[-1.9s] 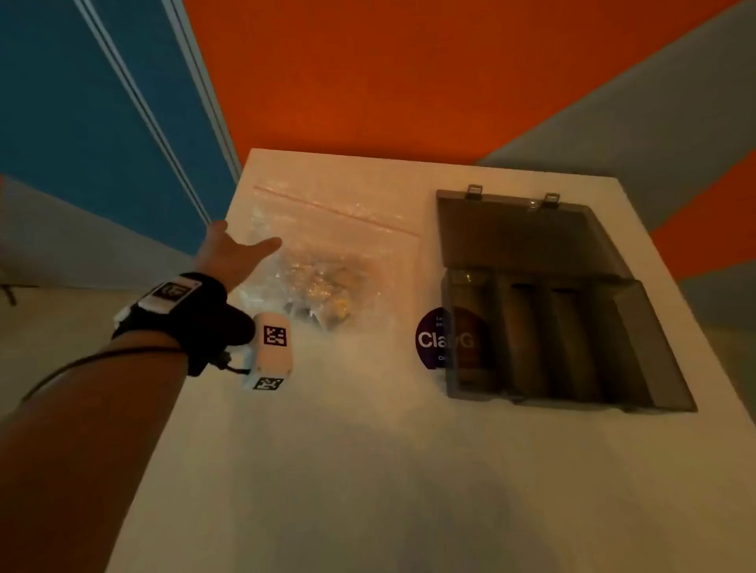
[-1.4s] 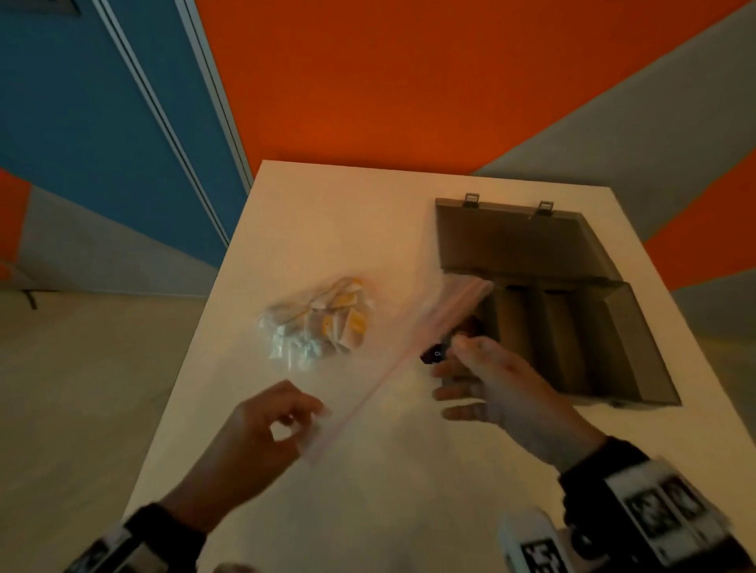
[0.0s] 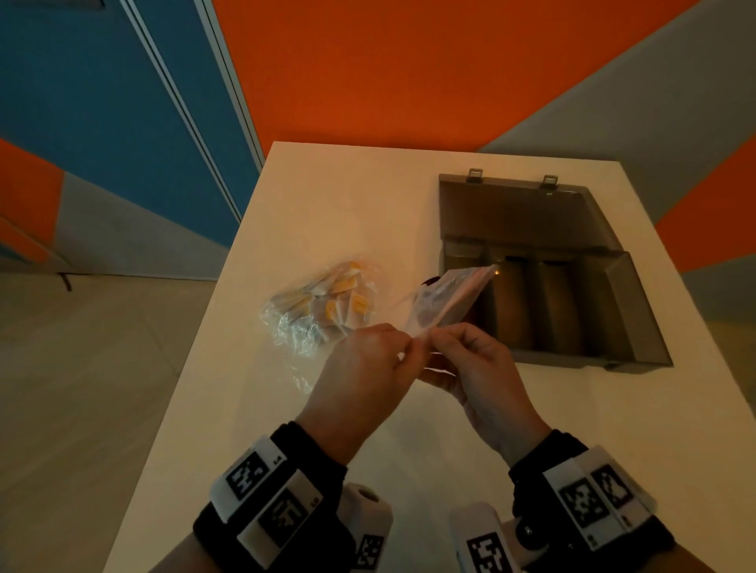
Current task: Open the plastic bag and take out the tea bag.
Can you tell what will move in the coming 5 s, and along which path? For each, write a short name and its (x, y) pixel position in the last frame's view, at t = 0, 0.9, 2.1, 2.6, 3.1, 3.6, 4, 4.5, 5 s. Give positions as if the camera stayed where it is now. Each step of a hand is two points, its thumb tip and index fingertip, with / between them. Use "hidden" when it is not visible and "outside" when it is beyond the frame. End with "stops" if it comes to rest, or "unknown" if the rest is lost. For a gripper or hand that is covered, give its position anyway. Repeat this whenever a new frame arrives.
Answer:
clear plastic zip bag: (354, 313) (364, 335) (388, 371) (377, 415) (374, 405) (379, 367) (385, 386) (391, 358) (386, 360)
left hand: (423, 339)/(411, 369) (393, 352)/(393, 330) (346, 352)/(362, 360) (359, 416)/(321, 363) (350, 385)/(335, 379) (328, 338)/(348, 345) (368, 323)/(375, 337) (299, 374)/(322, 382) (342, 390)/(338, 324)
right hand: (431, 331)/(421, 343) (429, 370)/(426, 366) (445, 344)/(429, 338) (435, 381)/(424, 375) (394, 404)/(394, 351) (438, 380)/(441, 334) (404, 339)/(406, 357) (428, 300)/(420, 317) (376, 477)/(358, 387)

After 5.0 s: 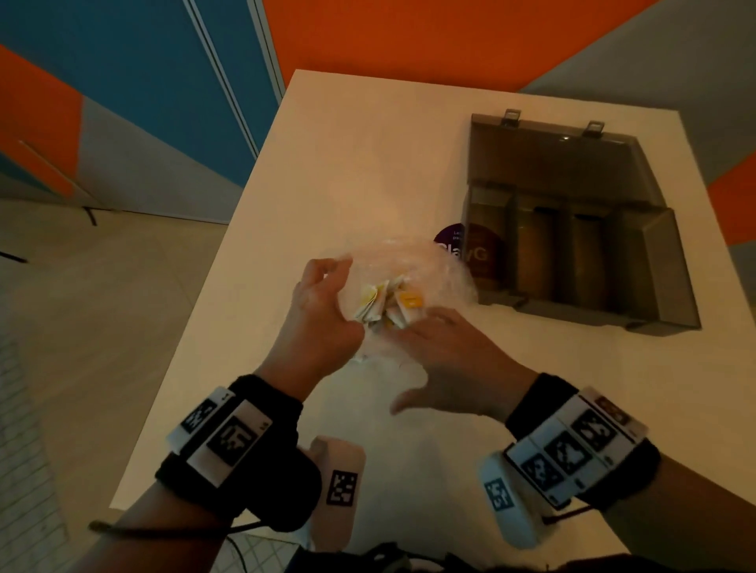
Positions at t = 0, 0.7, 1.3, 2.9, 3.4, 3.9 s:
clear plastic zip bag: (399, 298) (392, 320) (418, 300) (392, 302) (393, 307) (393, 309)
left hand: (353, 319)/(354, 254) (335, 337)/(350, 259) (384, 302)/(397, 268) (343, 292)/(357, 311) (363, 314)/(367, 303) (347, 297)/(354, 300)
right hand: (382, 403)/(369, 319) (431, 297)/(410, 287) (380, 396)/(375, 333) unknown

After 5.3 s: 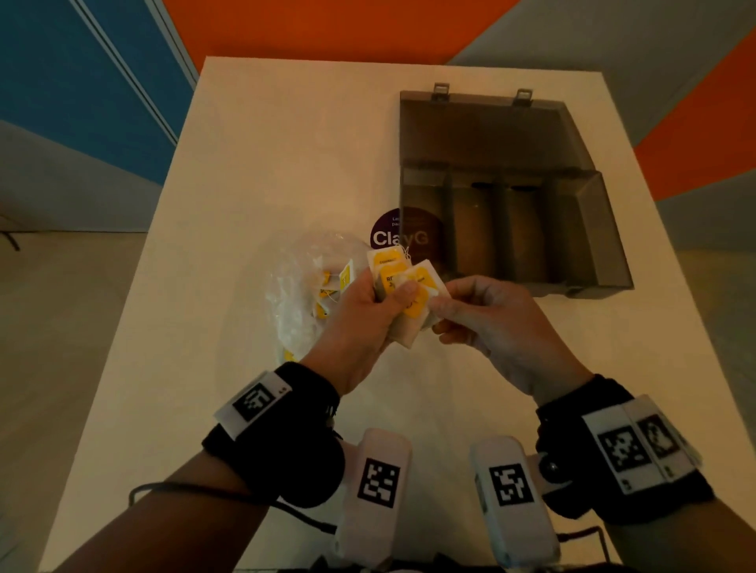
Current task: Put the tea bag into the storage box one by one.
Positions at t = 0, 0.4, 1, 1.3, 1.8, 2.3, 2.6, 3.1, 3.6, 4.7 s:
clear plastic zip bag: (317, 295) (317, 295) (317, 295) (317, 295) (317, 295) (317, 295) (317, 295) (317, 295) (317, 295) (355, 296)
bunch of yellow-tagged tea bags: (404, 289) (401, 281) (386, 270) (370, 267) (358, 254) (401, 250) (486, 178) (468, 184) (463, 192) (463, 192)
left hand: (411, 281)/(413, 267) (399, 263)/(412, 263) (384, 249)/(400, 263) (401, 251)/(404, 266) (370, 240)/(381, 256) (380, 213)/(425, 236) (387, 187)/(386, 182) (345, 221)/(323, 199) (330, 224)/(305, 193) (270, 335)/(303, 279)
right hand: (428, 293)/(429, 292) (434, 291)/(431, 292) (408, 294)/(413, 301) (391, 294)/(396, 303) (362, 267)/(386, 234) (381, 270)/(385, 232) (473, 178)/(481, 163) (465, 185)/(479, 178) (468, 191)/(496, 172) (326, 311)/(331, 293)

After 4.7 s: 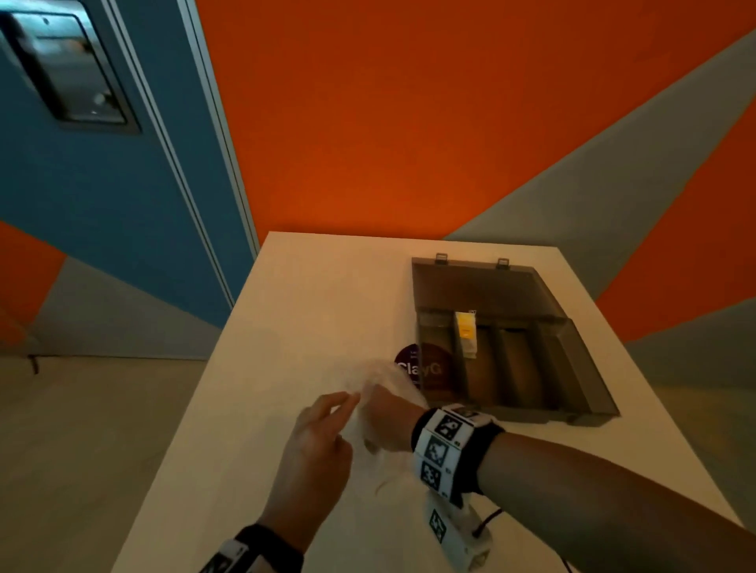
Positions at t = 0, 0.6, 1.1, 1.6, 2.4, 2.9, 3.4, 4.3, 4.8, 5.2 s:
clear plastic zip bag: (384, 419) (381, 428) (384, 434) (388, 441) (386, 438) (383, 437) (380, 437) (452, 431) stops
bunch of yellow-tagged tea bags: hidden hidden hidden hidden hidden hidden hidden (397, 374) (426, 337) (457, 345)
right hand: (364, 431)/(366, 415) (364, 459)/(353, 423) unknown

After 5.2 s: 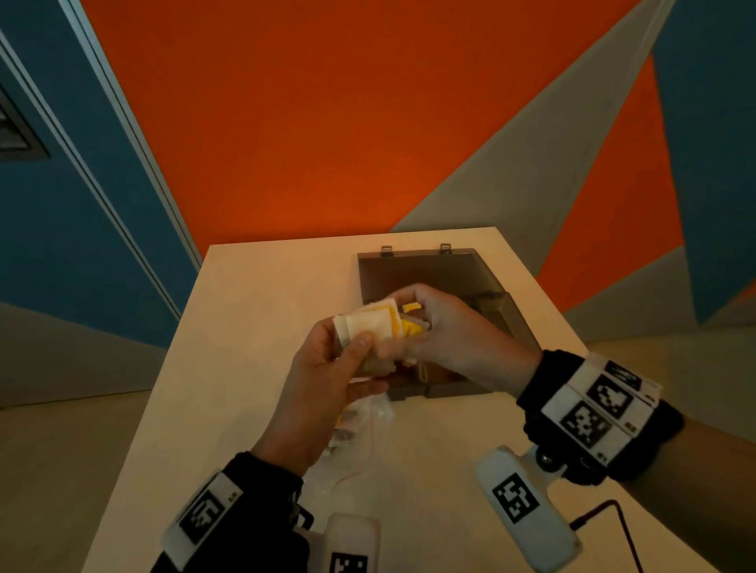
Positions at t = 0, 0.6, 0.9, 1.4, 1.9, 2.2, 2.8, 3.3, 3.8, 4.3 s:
bunch of yellow-tagged tea bags: (376, 330) (389, 314) (436, 325) (480, 286) (428, 248) (418, 255) (388, 258) (375, 257) (357, 259) (336, 285)
left hand: (367, 332)/(372, 319) (382, 319)/(388, 295) (437, 342)/(437, 325) (478, 305)/(478, 268) (404, 257)/(405, 220) (390, 245)/(415, 226) (390, 264)/(385, 226) (348, 257)/(359, 228) (348, 265)/(349, 231) (312, 269)/(354, 268)
right hand: (373, 351)/(374, 306) (422, 309)/(427, 314) (483, 323)/(491, 326) (542, 257)/(546, 265) (500, 209)/(502, 215) (447, 230)/(460, 232) (392, 254)/(405, 243) (399, 242)/(400, 244) (370, 261)/(384, 261) (340, 324)/(341, 317)

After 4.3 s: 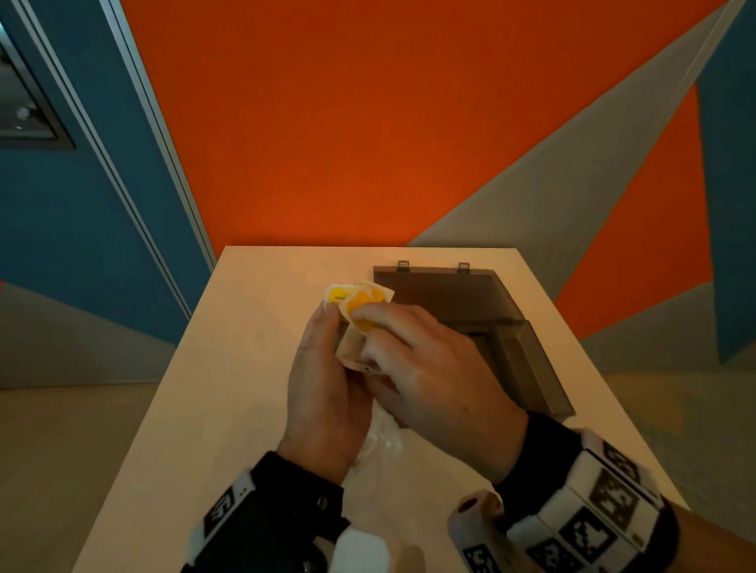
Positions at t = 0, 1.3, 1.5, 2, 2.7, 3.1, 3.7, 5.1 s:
clear plastic zip bag: (380, 449) (380, 449) (380, 449) (380, 449) (380, 449) (380, 449) (380, 449) (364, 445)
bunch of yellow-tagged tea bags: (357, 317) (386, 330) (382, 334) (412, 342) (435, 347) (426, 358) (431, 363) (429, 368)
left hand: (332, 297)/(376, 297) (364, 316)/(379, 298) (371, 333)/(386, 310) (393, 335)/(395, 316) (353, 317)/(340, 307) (363, 315)/(331, 302) (368, 325)/(334, 301) (315, 467)/(340, 411)
right hand: (359, 362)/(360, 352) (392, 313)/(389, 312) (394, 317)/(395, 295) (407, 338)/(399, 331) (436, 345)/(447, 330) (419, 332)/(448, 334) (422, 369)/(442, 337) (329, 457)/(323, 432)

